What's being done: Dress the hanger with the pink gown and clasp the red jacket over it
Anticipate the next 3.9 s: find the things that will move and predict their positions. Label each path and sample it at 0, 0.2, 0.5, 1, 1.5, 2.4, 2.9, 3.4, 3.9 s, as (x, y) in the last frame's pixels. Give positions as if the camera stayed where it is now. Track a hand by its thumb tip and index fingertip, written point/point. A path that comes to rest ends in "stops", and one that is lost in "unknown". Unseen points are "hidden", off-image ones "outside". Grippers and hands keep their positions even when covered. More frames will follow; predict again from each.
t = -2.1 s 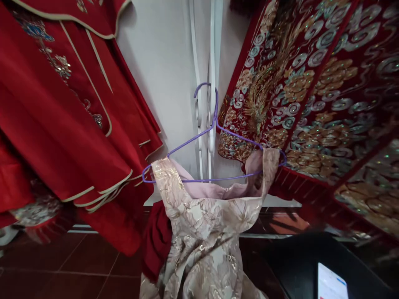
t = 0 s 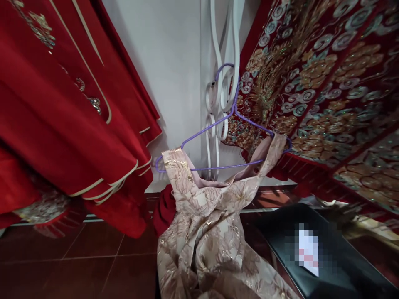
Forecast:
pink brocade gown: (209, 233) (209, 233) (209, 233) (209, 233) (206, 240) (206, 236) (205, 239) (207, 247) (205, 238)

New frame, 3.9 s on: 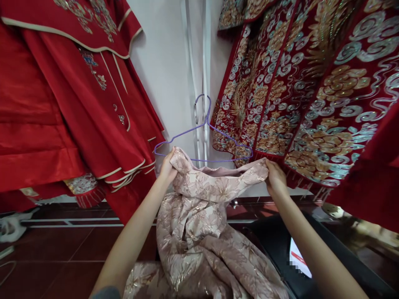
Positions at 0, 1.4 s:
left hand: (176, 146)/(177, 151) (150, 161)/(152, 163)
right hand: (265, 160)/(265, 161) (236, 140)/(234, 142)

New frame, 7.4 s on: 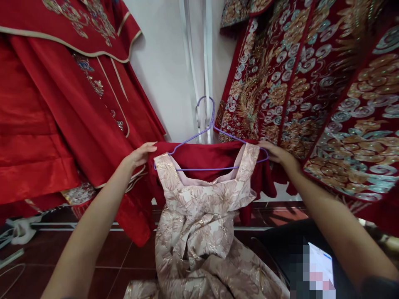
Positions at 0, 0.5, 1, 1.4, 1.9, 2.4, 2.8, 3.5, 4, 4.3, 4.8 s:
red jacket with pearl clasps: (206, 159) (209, 153) (208, 156) (214, 153) (207, 156) (208, 159) (209, 165) stops
left hand: (159, 150)/(161, 150) (172, 156)/(165, 153) (172, 170)/(169, 168) (175, 145)/(175, 139) (180, 166)/(176, 167) (198, 174)/(199, 167) (202, 172)/(208, 163) (204, 176)/(206, 173) (208, 177)/(206, 177) (209, 178)/(208, 179) (209, 176)/(207, 174)

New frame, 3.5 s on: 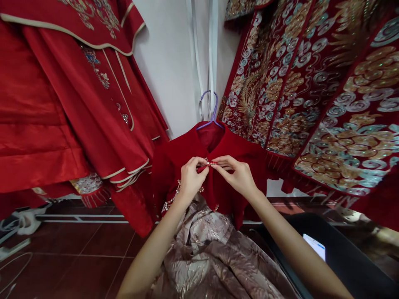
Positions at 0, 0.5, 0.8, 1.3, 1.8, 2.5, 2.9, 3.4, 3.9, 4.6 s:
red jacket with pearl clasps: (211, 156) (209, 156) (209, 156) (210, 158) (211, 168) stops
left hand: (206, 167)/(208, 165) (211, 169)/(209, 169) (211, 169)/(211, 170) (211, 167)/(209, 166) (203, 179)/(213, 183) (197, 184)/(189, 178) (191, 187)/(183, 177) (189, 183)/(187, 179) (189, 183)/(188, 179) (194, 199)/(193, 195)
right hand: (215, 167)/(214, 162) (215, 166)/(213, 161) (214, 167)/(215, 162) (214, 175)/(221, 163) (224, 194)/(227, 180) (203, 200)/(203, 192) (198, 186)/(194, 180) (192, 182)/(188, 178) (192, 180)/(188, 178) (211, 196)/(211, 186)

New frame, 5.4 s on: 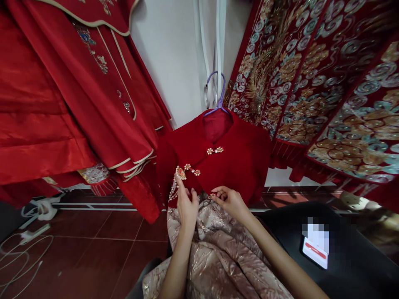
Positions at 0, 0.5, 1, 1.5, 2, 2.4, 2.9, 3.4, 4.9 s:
left hand: (195, 190)/(183, 175) (185, 186)/(170, 175) (191, 196)/(191, 194) (195, 195)/(192, 190) (193, 195)/(194, 192) (177, 195)/(175, 191) (194, 196)/(195, 191) (197, 193)/(196, 191) (197, 169)/(199, 168)
right hand: (213, 196)/(212, 192) (214, 196)/(212, 194) (200, 195)/(199, 192) (197, 190)/(196, 190) (198, 190)/(196, 190) (212, 182)/(209, 180) (203, 194)/(201, 189) (201, 190)/(201, 189) (218, 205)/(218, 204)

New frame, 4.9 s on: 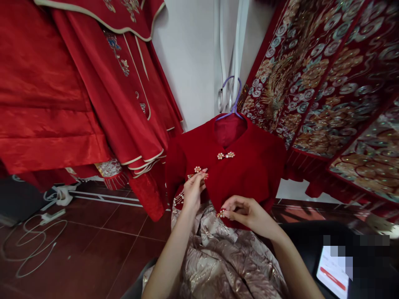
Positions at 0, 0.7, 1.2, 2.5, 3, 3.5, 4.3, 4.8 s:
pink brocade gown: (212, 249) (212, 249) (212, 249) (212, 249) (212, 249) (212, 249) (228, 215) (222, 229)
red jacket with pearl clasps: (224, 164) (232, 162) (235, 163) (229, 139) (228, 145) (191, 199) (187, 199) (187, 199)
left hand: (205, 173)/(207, 172) (229, 158)/(225, 153) (230, 160)/(231, 160) (186, 149)/(187, 127) (163, 135)/(166, 128) unknown
right hand: (224, 213)/(224, 211) (247, 225)/(248, 224) (254, 225)/(253, 225) (274, 155)/(289, 129) unknown

